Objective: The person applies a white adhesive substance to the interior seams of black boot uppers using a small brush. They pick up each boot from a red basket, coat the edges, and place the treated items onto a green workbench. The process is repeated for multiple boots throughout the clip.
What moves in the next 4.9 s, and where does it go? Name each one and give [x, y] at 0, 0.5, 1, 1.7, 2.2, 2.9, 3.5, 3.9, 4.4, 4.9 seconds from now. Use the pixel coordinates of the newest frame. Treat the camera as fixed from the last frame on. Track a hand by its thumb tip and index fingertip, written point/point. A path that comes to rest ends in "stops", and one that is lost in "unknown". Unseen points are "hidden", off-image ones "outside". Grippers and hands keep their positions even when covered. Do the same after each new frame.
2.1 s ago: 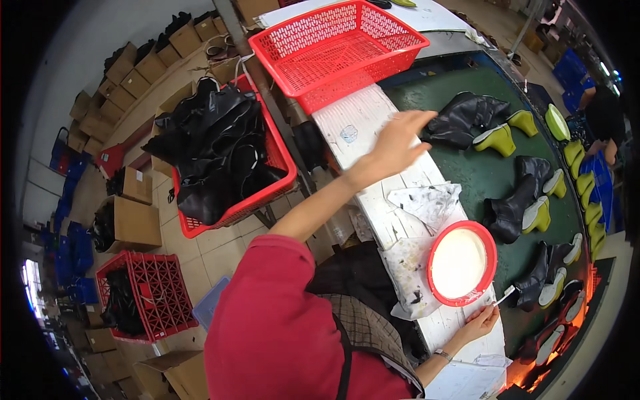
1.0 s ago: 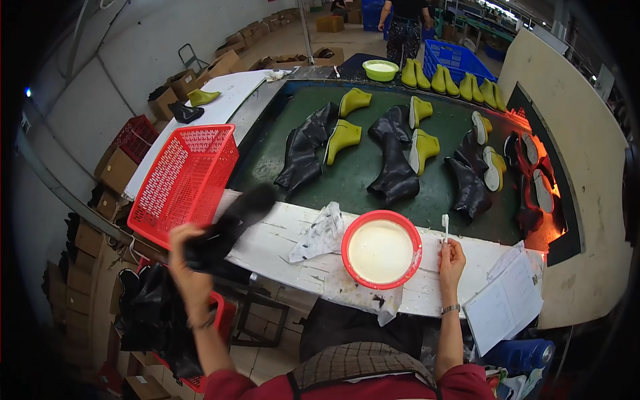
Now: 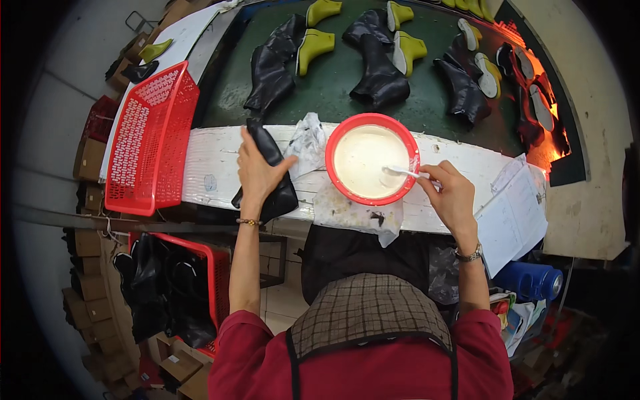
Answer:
small white brush: [408, 174] [413, 164] [386, 163] [372, 157] [299, 197] [388, 152] [399, 162] [403, 116] [382, 189] [403, 162]
black boot upper: [272, 175] [271, 192] [340, 224] [344, 221] [305, 117] [274, 125] [345, 144] [373, 155] [329, 112] [302, 128]
left hand: [293, 159]/[241, 128] [283, 169]/[292, 160] [348, 207]/[344, 197] [347, 209]/[346, 197] [282, 84]/[275, 75] [289, 171]/[239, 129] [318, 195]/[295, 138] [329, 212]/[310, 150] [329, 166]/[278, 128] [287, 183]/[270, 145]
right hand: [421, 179]/[423, 171] [427, 172]/[427, 167] [407, 165]/[404, 154] [394, 154]/[391, 145] [307, 200]/[310, 164] [390, 164]/[398, 137] [418, 166]/[417, 158] [421, 124]/[424, 113] [399, 194]/[401, 182] [418, 164]/[419, 162]

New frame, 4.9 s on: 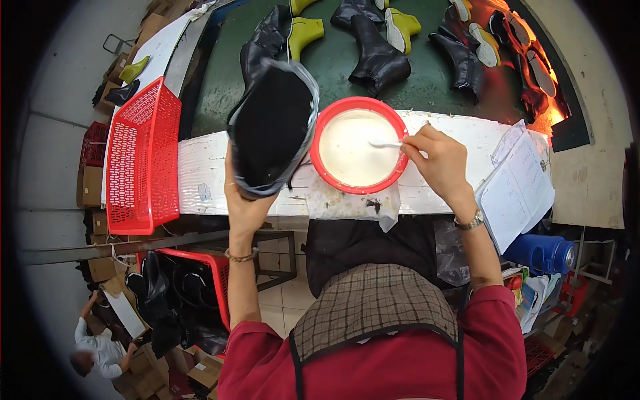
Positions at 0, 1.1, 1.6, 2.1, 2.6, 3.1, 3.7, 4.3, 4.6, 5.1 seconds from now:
small white brush: [392, 145] [351, 144] [340, 107] [425, 113] [431, 122] [435, 114] [430, 107] stops
black boot upper: [272, 128] [334, 205] [331, 190] [213, 119] [220, 70] [223, 48] [238, 40] stops
left hand: [275, 183]/[252, 147] [284, 252]/[306, 226] [294, 243]/[318, 208] [202, 145]/[217, 136] [220, 85]/[220, 84] [216, 65]/[199, 71] [149, 283]/[177, 277] [214, 335]/[188, 333] [204, 327]/[187, 326] [184, 324]/[176, 343]
right hand: [409, 145]/[410, 143] [376, 134]/[369, 126] [361, 101]/[354, 94] [429, 128]/[423, 131] [434, 137]/[429, 138] [436, 126]/[432, 127] [432, 121]/[428, 118] stops

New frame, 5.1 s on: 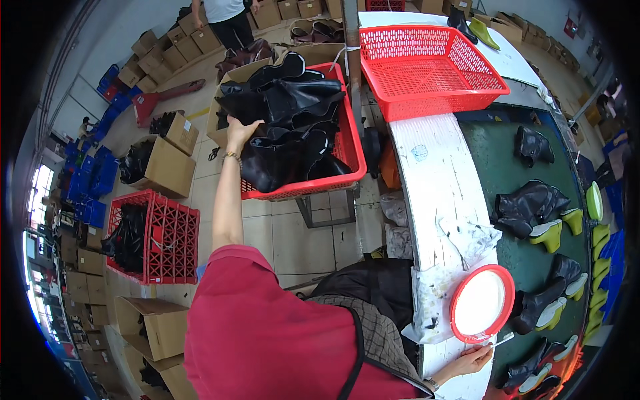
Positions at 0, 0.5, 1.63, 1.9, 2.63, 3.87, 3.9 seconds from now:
small white brush: [500, 342] [500, 347] [501, 343] [501, 344] [502, 349] [484, 324] [480, 323]
black boot upper: [241, 104] [248, 113] [227, 35] [406, 133] [448, 195] [471, 281] [472, 281]
left hand: [257, 121]/[231, 111] [249, 133]/[245, 125] [216, 52]/[219, 54] [354, 101]/[354, 91] [457, 210]/[473, 181] [492, 282]/[492, 276] [496, 277]/[497, 272]
right hand: [491, 346]/[489, 343] [490, 351]/[490, 347] [492, 349]/[488, 345] [492, 348]/[488, 344] [487, 355]/[489, 349] [483, 338]/[491, 335] [479, 338]/[487, 335]

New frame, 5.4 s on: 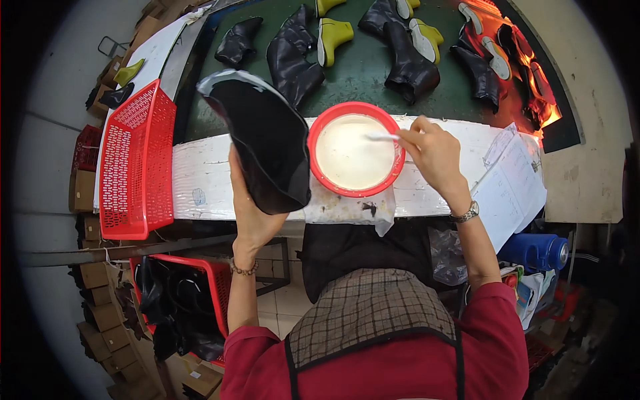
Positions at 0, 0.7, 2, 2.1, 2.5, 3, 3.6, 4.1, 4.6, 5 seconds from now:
small white brush: [388, 138] [379, 150] [363, 191] [360, 201] [368, 146] [378, 135] [337, 137] [346, 145] [321, 145] [415, 121]
black boot upper: [265, 145] [303, 150] [186, 161] [181, 161] [249, 109] [274, 195] [295, 208] [316, 214] [331, 212] [253, 134]
left hand: [297, 193]/[233, 146] [318, 223]/[261, 154] [282, 166]/[221, 145] [281, 164]/[221, 143] [280, 165]/[215, 138] [232, 254]/[245, 205] [226, 262]/[237, 209] [236, 263]/[265, 213] [251, 266]/[289, 216] [249, 168]/[233, 125]
right hand: [398, 144]/[400, 133] [401, 153]/[397, 142] [384, 194]/[384, 178] [382, 202]/[382, 184] [394, 156]/[391, 144] [397, 141]/[395, 133] [365, 138]/[357, 128] [373, 138]/[365, 129] [350, 138]/[343, 127] [420, 135]/[416, 138]

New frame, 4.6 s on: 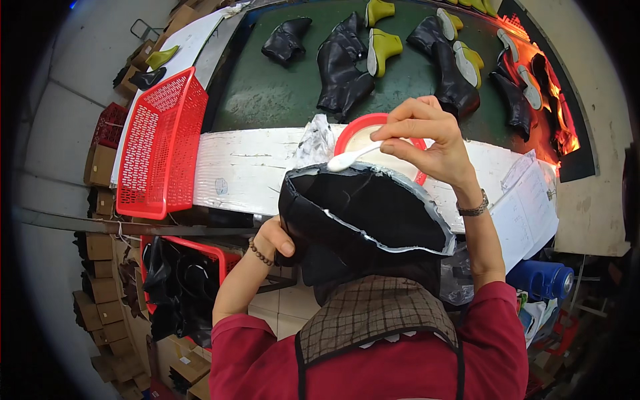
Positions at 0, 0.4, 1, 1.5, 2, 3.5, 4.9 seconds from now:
small white brush: [360, 152] [444, 140] [452, 139] [448, 140] [451, 143] [447, 145] [415, 167]
black boot upper: [355, 218] [282, 130] [277, 88] stops
left hand: [273, 261]/[319, 217] [281, 164]/[270, 120] [278, 111]/[271, 90] [171, 237]/[192, 243] [267, 160]/[279, 172] [178, 310]/[169, 306] [273, 175]/[263, 165]
right hand: [388, 149]/[383, 138] [448, 154]/[443, 156] [455, 154]/[450, 159] [450, 155]/[447, 157] [453, 157]/[445, 168] [447, 158]/[438, 170] [425, 168]/[427, 161]

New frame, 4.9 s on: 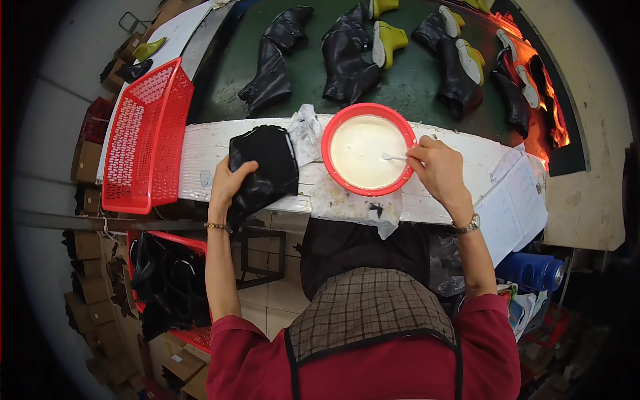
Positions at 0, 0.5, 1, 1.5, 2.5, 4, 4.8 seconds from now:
small white brush: [400, 157] [382, 149] [371, 146] [367, 157] [407, 154] [372, 162] [403, 154]
black boot upper: [262, 172] [313, 203] [310, 212] [286, 162] [269, 145] [268, 101] [305, 124]
left hand: [256, 166]/[247, 157] [288, 195]/[288, 175] [274, 196]/[279, 163] [251, 166]/[248, 137] [262, 188]/[237, 158] [299, 173]/[255, 157] [254, 147]/[243, 113]
right hand: [410, 158]/[412, 151] [404, 149]/[403, 139] [390, 146]/[387, 137] [383, 160]/[380, 149] [422, 159]/[424, 157] [387, 172]/[392, 155] [418, 153]/[419, 149]

